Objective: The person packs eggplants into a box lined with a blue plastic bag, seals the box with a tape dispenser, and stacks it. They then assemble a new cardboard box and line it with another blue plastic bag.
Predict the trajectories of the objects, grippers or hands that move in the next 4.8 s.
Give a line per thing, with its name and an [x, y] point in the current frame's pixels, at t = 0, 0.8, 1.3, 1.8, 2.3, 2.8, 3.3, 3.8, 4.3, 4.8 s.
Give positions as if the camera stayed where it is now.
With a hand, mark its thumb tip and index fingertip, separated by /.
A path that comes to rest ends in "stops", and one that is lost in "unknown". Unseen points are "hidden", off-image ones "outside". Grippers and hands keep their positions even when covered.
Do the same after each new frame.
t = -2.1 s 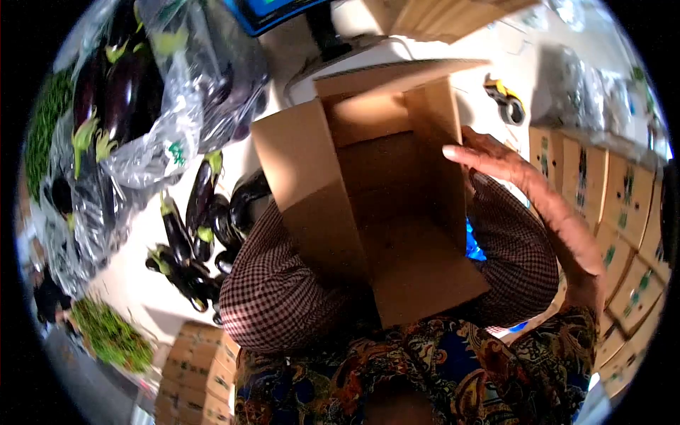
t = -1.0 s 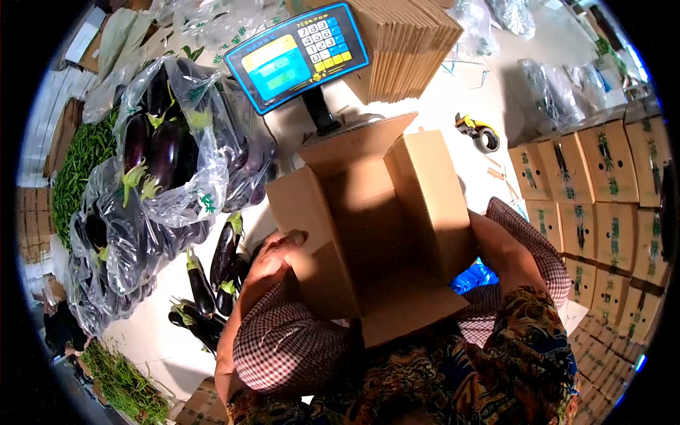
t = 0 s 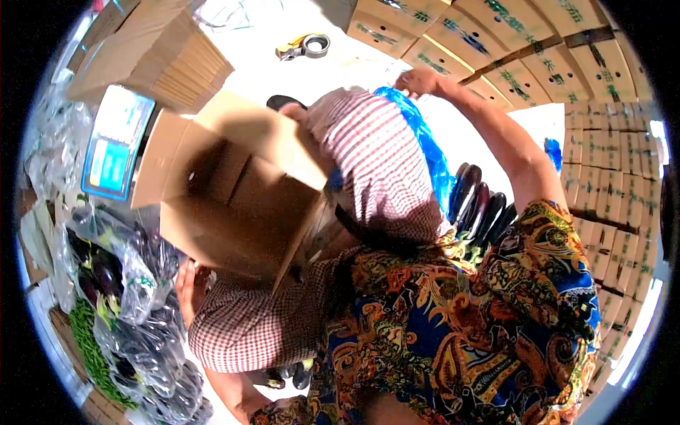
blue plastic bag: hidden hidden [395, 132] [407, 129] [436, 132] [457, 90] [325, 110] [233, 226] [197, 175] [222, 143]
left hand: [187, 272]/[190, 261] [172, 249]/[176, 252] [182, 231]/[181, 234] [191, 231]/[187, 223] [290, 219]/[287, 195] [454, 107]/[442, 93] [156, 73]/[167, 51] [142, 208]/[111, 127] [138, 222]/[144, 212] [139, 213]/[144, 218]
right hand: [389, 87]/[390, 83] [316, 67]/[315, 54] [404, 122]/[412, 115] [420, 118]/[423, 121] [451, 98]/[451, 105] [495, 59]/[486, 61] [452, 164]/[447, 160] [337, 80]/[279, 125] [221, 40]/[208, 53] [338, 11]/[321, 13]

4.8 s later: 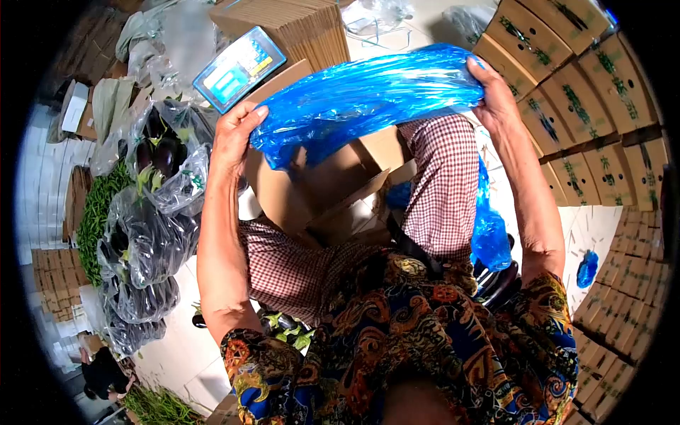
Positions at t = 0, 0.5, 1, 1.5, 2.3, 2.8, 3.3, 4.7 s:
blue plastic bag: [361, 101] [337, 141] [348, 144] [366, 119] [305, 130] [318, 122] [328, 140] [308, 117]
left hand: [264, 110]/[263, 117] [253, 123]/[250, 115] [373, 128]/[358, 110] [353, 103]/[351, 97] [231, 65]/[230, 42] [245, 75]/[235, 60] [275, 107]/[281, 98] [206, 127]/[211, 128]
right hand: [470, 58]/[458, 55] [461, 129]/[446, 136] [404, 162]/[399, 161] [374, 109]/[377, 110] [421, 143]/[403, 139] [300, 62]/[294, 68] [334, 79]/[329, 78] [363, 28]/[357, 37]

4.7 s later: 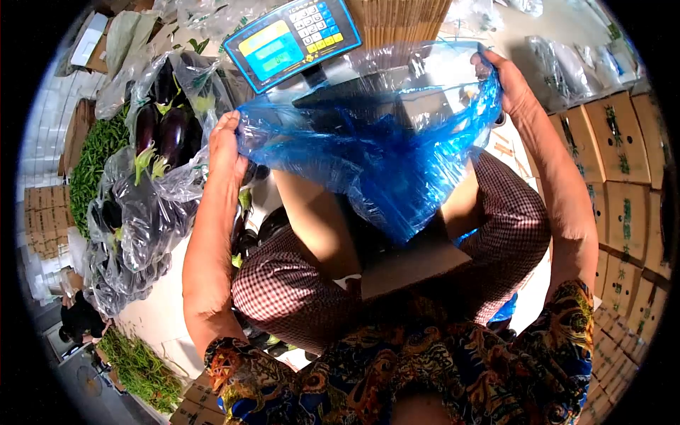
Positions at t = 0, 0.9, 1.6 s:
left hand: [236, 112]/[242, 114] [252, 128]/[258, 133] [339, 168]/[340, 134]
right hand: [481, 50]/[470, 58] [457, 74]/[455, 80] [463, 135]/[458, 122]

